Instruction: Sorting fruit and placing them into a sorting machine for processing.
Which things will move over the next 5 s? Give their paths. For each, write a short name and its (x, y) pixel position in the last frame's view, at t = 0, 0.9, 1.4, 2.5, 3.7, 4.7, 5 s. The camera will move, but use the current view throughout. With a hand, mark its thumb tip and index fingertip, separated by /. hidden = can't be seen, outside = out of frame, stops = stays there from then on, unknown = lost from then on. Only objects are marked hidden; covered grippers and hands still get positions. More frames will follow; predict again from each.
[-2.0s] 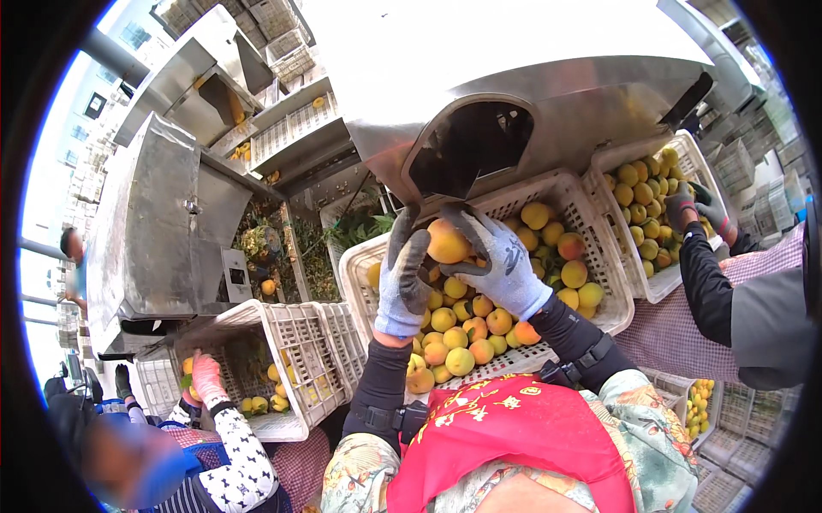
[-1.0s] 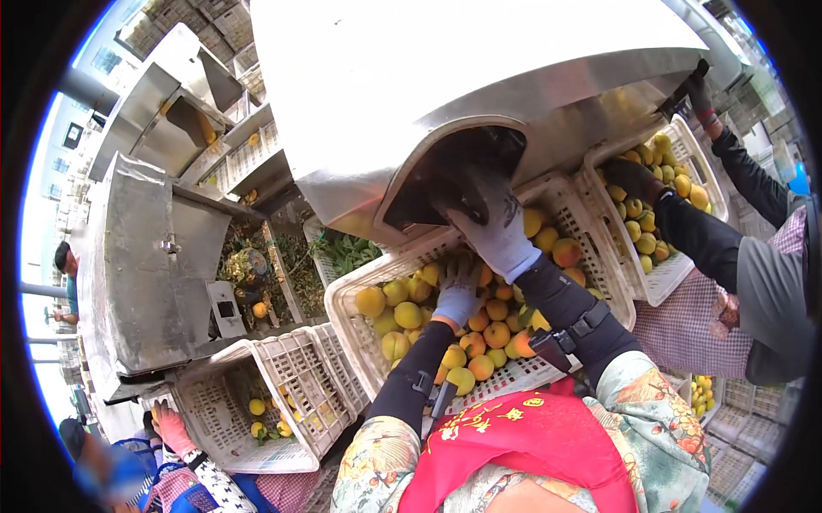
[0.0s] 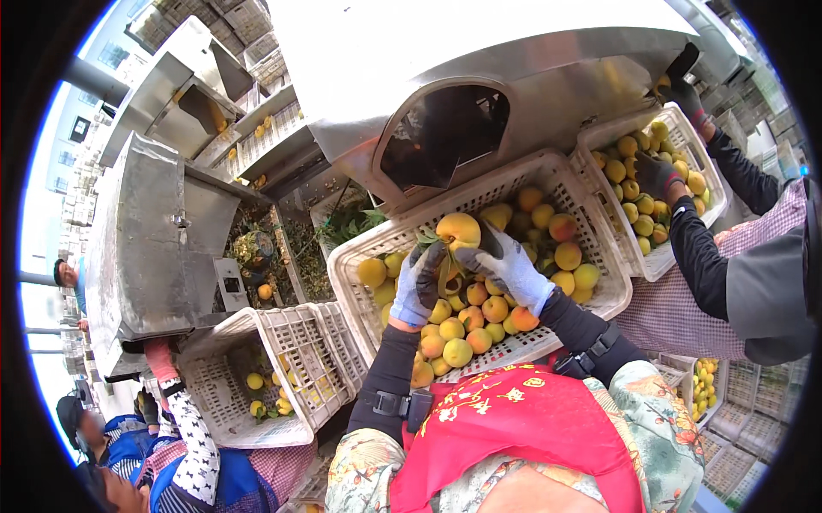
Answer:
golden peach with crease: (459, 232) (433, 165) hidden hidden hidden hidden hidden
orange-yellow peach: (448, 273) (418, 245) (427, 234) hidden hidden hidden hidden
golden peach with crease: hidden hidden (490, 218) (490, 218) (446, 198) hidden hidden
yellow peach: hidden hidden hidden hidden (407, 224) (424, 222) (433, 219)
left hand: (447, 259)/(449, 247) (383, 238)/(411, 217) (420, 239)/(408, 203) (450, 272)/(426, 243) (391, 233)/(420, 206) (414, 235)/(423, 208) (403, 211)/(432, 197)
right hand: (467, 256)/(472, 217) (423, 189)/(452, 140) (419, 261)/(431, 194) (454, 166)/(462, 136) (443, 231)/(463, 166) (430, 254)/(436, 194) (433, 246)/(443, 180)

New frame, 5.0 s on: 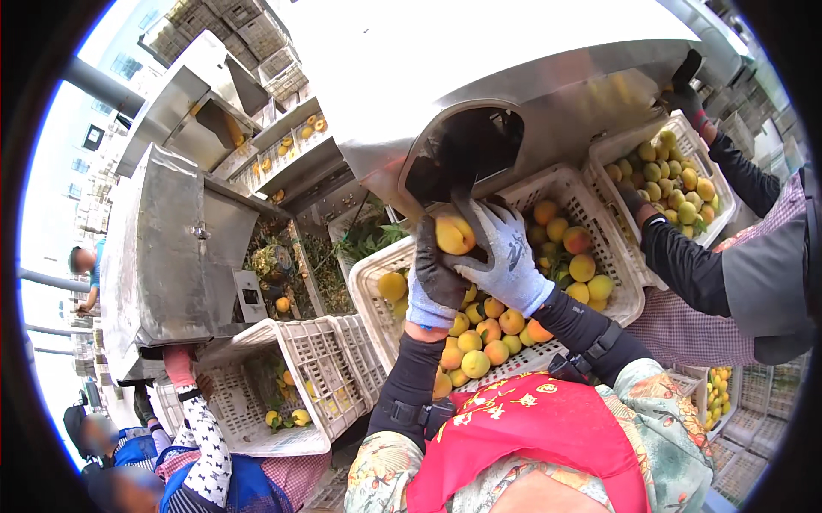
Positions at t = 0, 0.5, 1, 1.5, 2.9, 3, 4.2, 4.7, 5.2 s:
round yellow peach: hidden hidden hidden (463, 276) (438, 264) (442, 260) hidden hidden hidden
large creased yellow peach: hidden hidden hidden hidden (456, 310) (459, 311) (455, 253) (448, 171) hidden
left hand: (424, 226)/(451, 213) (469, 298)/(452, 273) (471, 304)/(465, 285) (465, 272)/(467, 273) (414, 253)/(462, 252) (414, 247)/(462, 241) (424, 236)/(446, 220) (473, 328)/(463, 304) (453, 339)/(454, 317)
right hand: (454, 260)/(463, 197) (438, 166)/(444, 127) (517, 279)/(521, 250) (491, 212)/(499, 161) (451, 248)/(443, 197) (450, 286)/(435, 231) (455, 282)/(452, 219) (450, 193)/(462, 144) (491, 283)/(500, 252)

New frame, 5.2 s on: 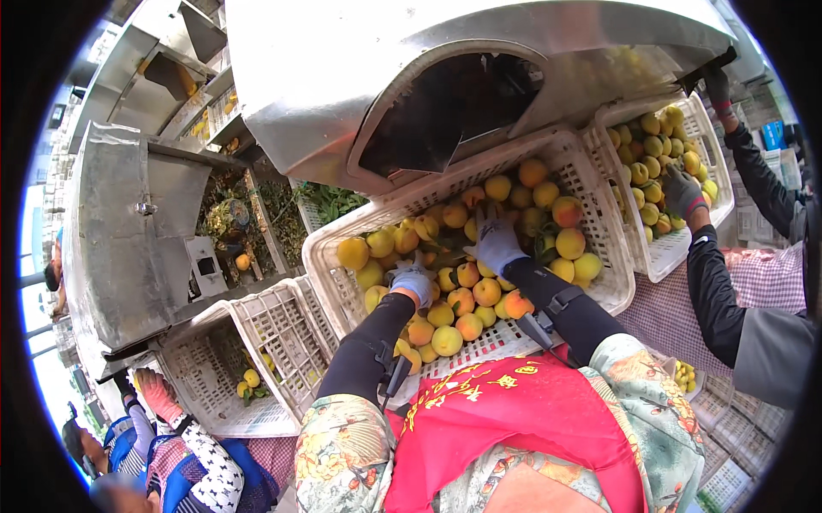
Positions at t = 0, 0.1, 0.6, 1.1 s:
yellow peach with leaf: hidden hidden (485, 204) (436, 144)
pale yellow peach: hidden hidden (455, 278) (449, 260)
left hand: (424, 301)/(426, 276) (425, 294)/(430, 270) (461, 292)/(456, 272) (454, 273)/(456, 256)
right hand: (469, 245)/(481, 210) (475, 240)/(483, 205) (494, 228)/(483, 163) (442, 174)/(466, 115)

